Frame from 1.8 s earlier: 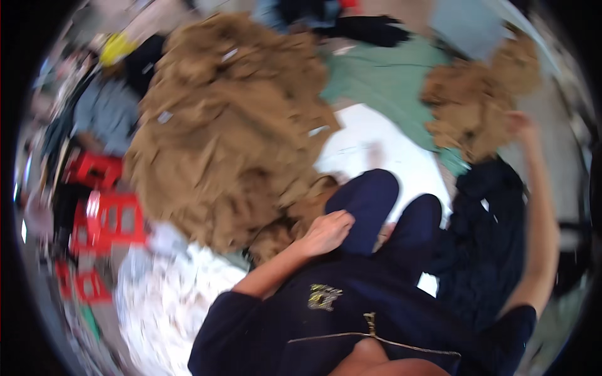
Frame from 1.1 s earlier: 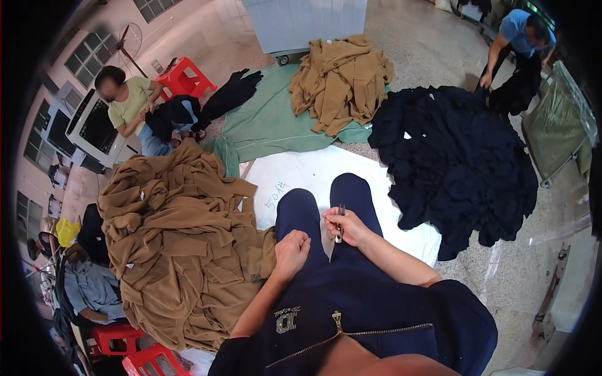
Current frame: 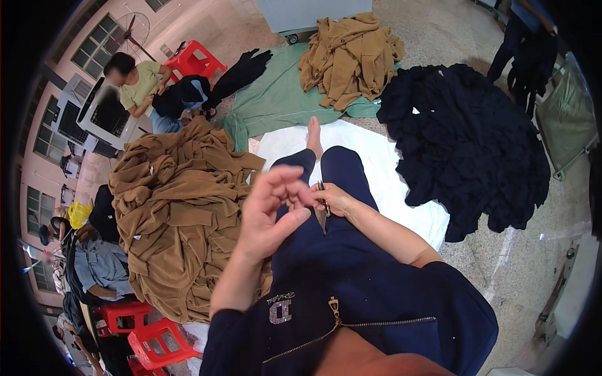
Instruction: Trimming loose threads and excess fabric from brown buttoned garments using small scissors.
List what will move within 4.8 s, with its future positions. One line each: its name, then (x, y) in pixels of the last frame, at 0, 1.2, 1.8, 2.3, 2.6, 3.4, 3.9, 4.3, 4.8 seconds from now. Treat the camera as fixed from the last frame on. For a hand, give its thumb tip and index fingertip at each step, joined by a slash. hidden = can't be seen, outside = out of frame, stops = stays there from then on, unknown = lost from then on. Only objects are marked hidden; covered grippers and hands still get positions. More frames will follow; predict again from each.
small black thread scissors: (324, 198) hidden hidden (332, 201) (337, 204) (344, 209) (303, 186) (314, 165) (365, 193)
brown buttoned cardigan: hidden hidden hidden hidden hidden (192, 225) (178, 226) (221, 222) (302, 221)
left hand: (305, 215)/(293, 169) (294, 37)/(274, 10) (312, 59)/(296, 35) (321, 86)/(309, 65) (300, 201)/(297, 192) (163, 211)/(154, 214) (222, 214)/(221, 208) (292, 234)/(289, 210) (268, 207)/(269, 210)
right hand: (308, 194)/(306, 196) (315, 234)/(311, 236) (317, 221)/(312, 222) (323, 203)/(319, 205) (325, 202)/(322, 204) (335, 211)/(336, 217) (294, 204)/(286, 186) (300, 180)/(295, 175) (353, 205)/(350, 203)

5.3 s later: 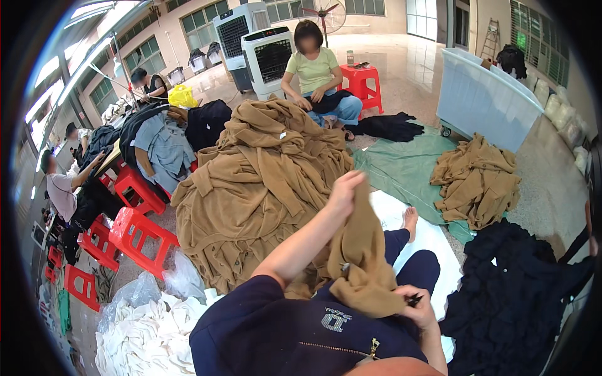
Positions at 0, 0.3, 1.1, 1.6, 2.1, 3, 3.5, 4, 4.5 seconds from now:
small black thread scissors: (413, 300) (406, 306) hidden hidden hidden (458, 255) (492, 240) (531, 268) (550, 284)
brown buttoned cardigan: (359, 258) (388, 229) (370, 272) (402, 242) (405, 307) (383, 278) (391, 285) (388, 274) (403, 222)
left hand: (364, 182)/(367, 181) (429, 293)/(431, 291) (376, 231)/(395, 190) (441, 217)/(382, 45) (413, 96)/(383, 28) (387, 264)/(390, 260) (371, 265)/(370, 248) (342, 226)/(348, 216) (240, 130)/(246, 120)
right hand: (395, 311)/(391, 297) (394, 315)/(385, 302) (419, 270)/(433, 262) (435, 276)/(438, 274) (436, 332)/(440, 329) (437, 255)/(444, 238) (472, 231)/(476, 210) (460, 264)/(460, 260) (542, 276)/(542, 273)

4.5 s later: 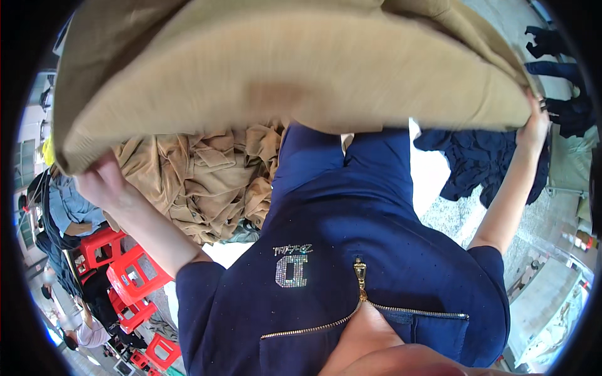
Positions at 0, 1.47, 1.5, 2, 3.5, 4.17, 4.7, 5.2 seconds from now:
small black thread scissors: (543, 104) (447, 119) (451, 119) (449, 134) (419, 151) (408, 127) (426, 138) (447, 130)
brown buttoned cardigan: (292, 70) (336, 103) (335, 105) (340, 92) (350, 112) (349, 109) (345, 106) (352, 106)
left hand: (68, 150)/(68, 130) (198, 9)/(198, 6) (189, 14)/(189, 11) outside (305, 68)/(318, 65) (319, 82)/(329, 82) (387, 120)/(387, 118) (402, 118)/(402, 120)
right hand: (529, 92)/(526, 86) (440, 117)/(445, 111) (444, 117)/(447, 111) (446, 128)/(452, 116) (404, 147)/(407, 141) (407, 128)/(414, 116) (410, 128)/(413, 120) (425, 125)/(423, 120)

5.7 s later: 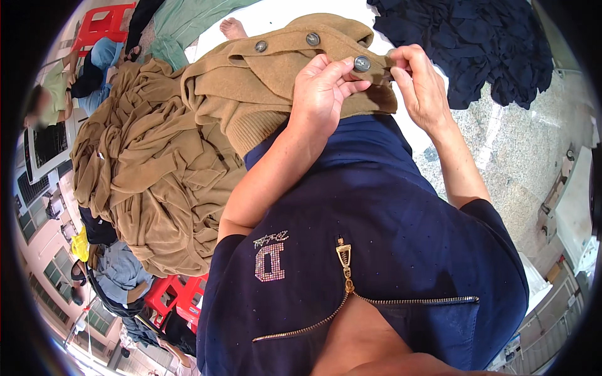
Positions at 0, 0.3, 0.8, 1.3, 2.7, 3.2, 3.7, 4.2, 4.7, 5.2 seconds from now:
small black thread scissors: (404, 68) (396, 78) (391, 70) hidden (316, 45) (337, 10) hidden (306, 19) outside (272, 97)
brown buttoned cardigan: (280, 75) (280, 75) (277, 77) (278, 75) (260, 85) (280, 68) (216, 119) (262, 89) (259, 84) (243, 91)
left hand: (346, 58)/(346, 62) (352, 56)/(352, 60) (356, 57)/(351, 64) (353, 56)/(352, 62) (317, 87)/(318, 82) (229, 91)/(222, 94) (111, 115)/(117, 104) (227, 84)/(230, 82) (201, 91)/(202, 89) (220, 83)/(225, 75)
right hand: (393, 70)/(396, 59) (388, 83)/(390, 70) (388, 78)/(396, 67) (400, 62)/(399, 60) (316, 50)/(309, 37) (336, 12)/(333, 5) unknown

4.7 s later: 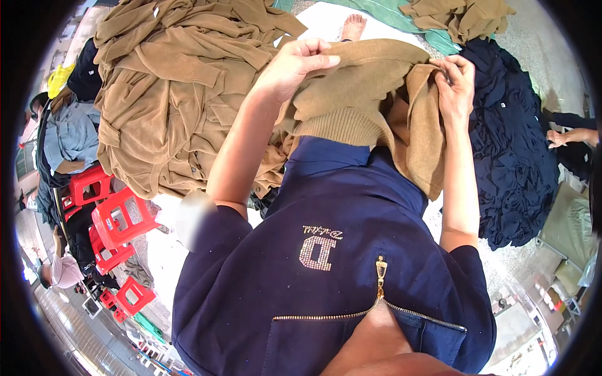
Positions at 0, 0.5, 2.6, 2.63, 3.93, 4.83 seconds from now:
small black thread scissors: (446, 75) (394, 127) (411, 92) (409, 91) (394, 96) (368, 112)
brown buttoned cardigan: (372, 99) (379, 101) (382, 107) (382, 107) (387, 107) (377, 104)
left hand: (336, 58)/(334, 57) (373, 78)/(376, 75) (379, 86)/(383, 85) (379, 87)/(383, 86) (370, 92)/(373, 86) (353, 86)/(356, 73)
right hand: (437, 75)/(434, 59) (395, 106)/(386, 87) (406, 90)/(412, 83) (406, 91)/(412, 84) (376, 97)/(378, 76) (368, 101)/(362, 94)

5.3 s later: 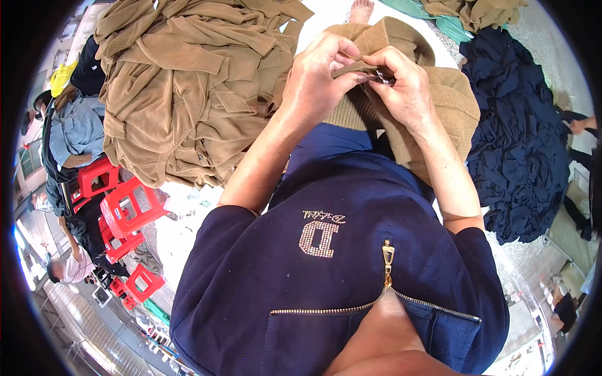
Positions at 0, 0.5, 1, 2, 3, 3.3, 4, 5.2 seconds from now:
small black thread scissors: (381, 77) (389, 81) (415, 79) (406, 145) (396, 94) (406, 91) (507, 85) (381, 90)
left hand: (363, 75)/(356, 53) (358, 83)/(355, 74) (322, 57)/(321, 51) (380, 58)/(386, 60) (367, 67)/(359, 62) (317, 77)/(321, 69) (297, 75)/(297, 73) (349, 83)/(345, 71)
right hand: (365, 78)/(368, 61) (372, 80)/(379, 75) (406, 78)/(409, 67) (410, 109)/(406, 96) (385, 80)/(386, 73) (403, 97)/(404, 89) (491, 68)/(497, 61) (356, 84)/(370, 72)

